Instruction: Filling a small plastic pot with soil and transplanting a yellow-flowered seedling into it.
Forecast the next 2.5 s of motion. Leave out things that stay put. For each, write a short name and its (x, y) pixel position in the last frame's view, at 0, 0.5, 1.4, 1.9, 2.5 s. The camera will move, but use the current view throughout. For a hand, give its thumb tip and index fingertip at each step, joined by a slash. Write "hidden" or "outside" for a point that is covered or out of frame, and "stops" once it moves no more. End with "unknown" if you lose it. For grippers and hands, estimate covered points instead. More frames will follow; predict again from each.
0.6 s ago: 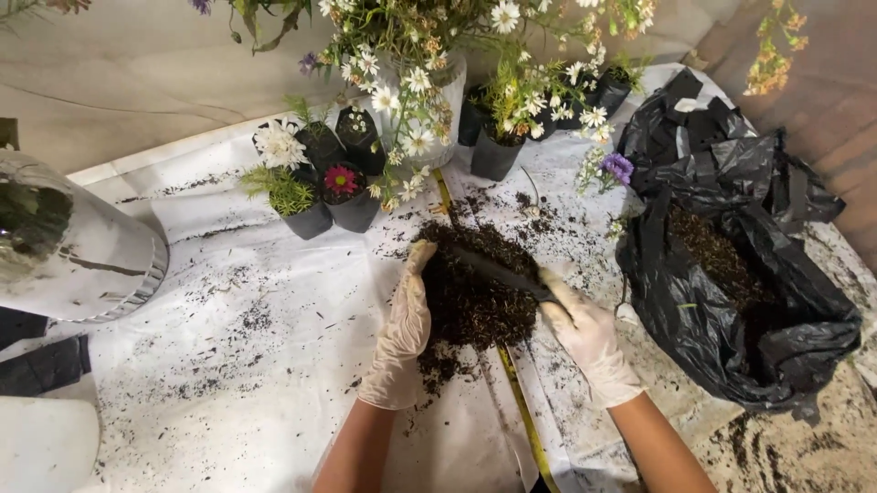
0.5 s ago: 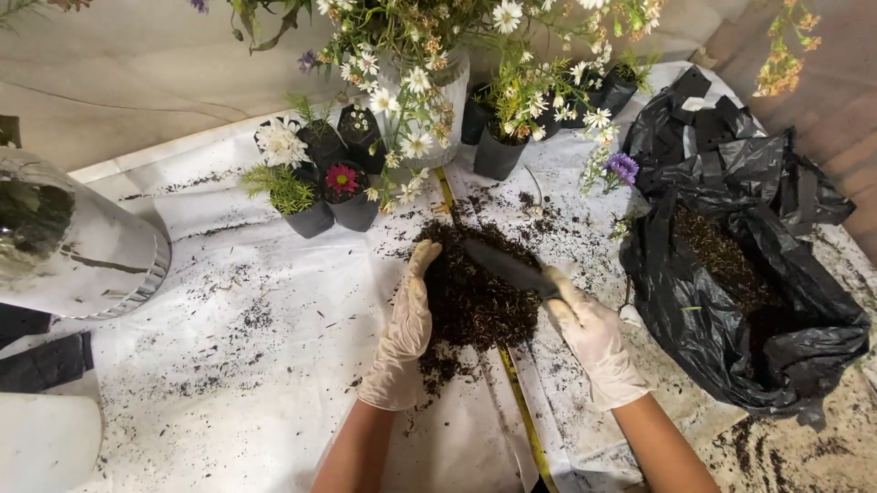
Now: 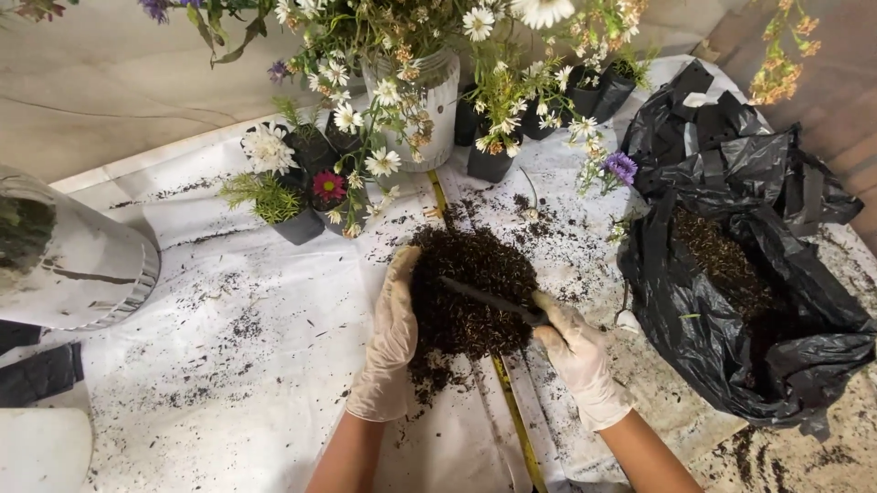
black hand trowel: (493, 301) (496, 290) (517, 270) (485, 290) (479, 302)
left hand: (397, 287)/(409, 249) (447, 292)/(446, 273) (436, 300)/(434, 257) (422, 287)/(414, 254) (397, 297)/(409, 248)
right hand: (539, 322)/(542, 304) (541, 322)/(541, 297) (547, 307)/(542, 278) (540, 313)/(533, 290) (534, 320)/(528, 300)

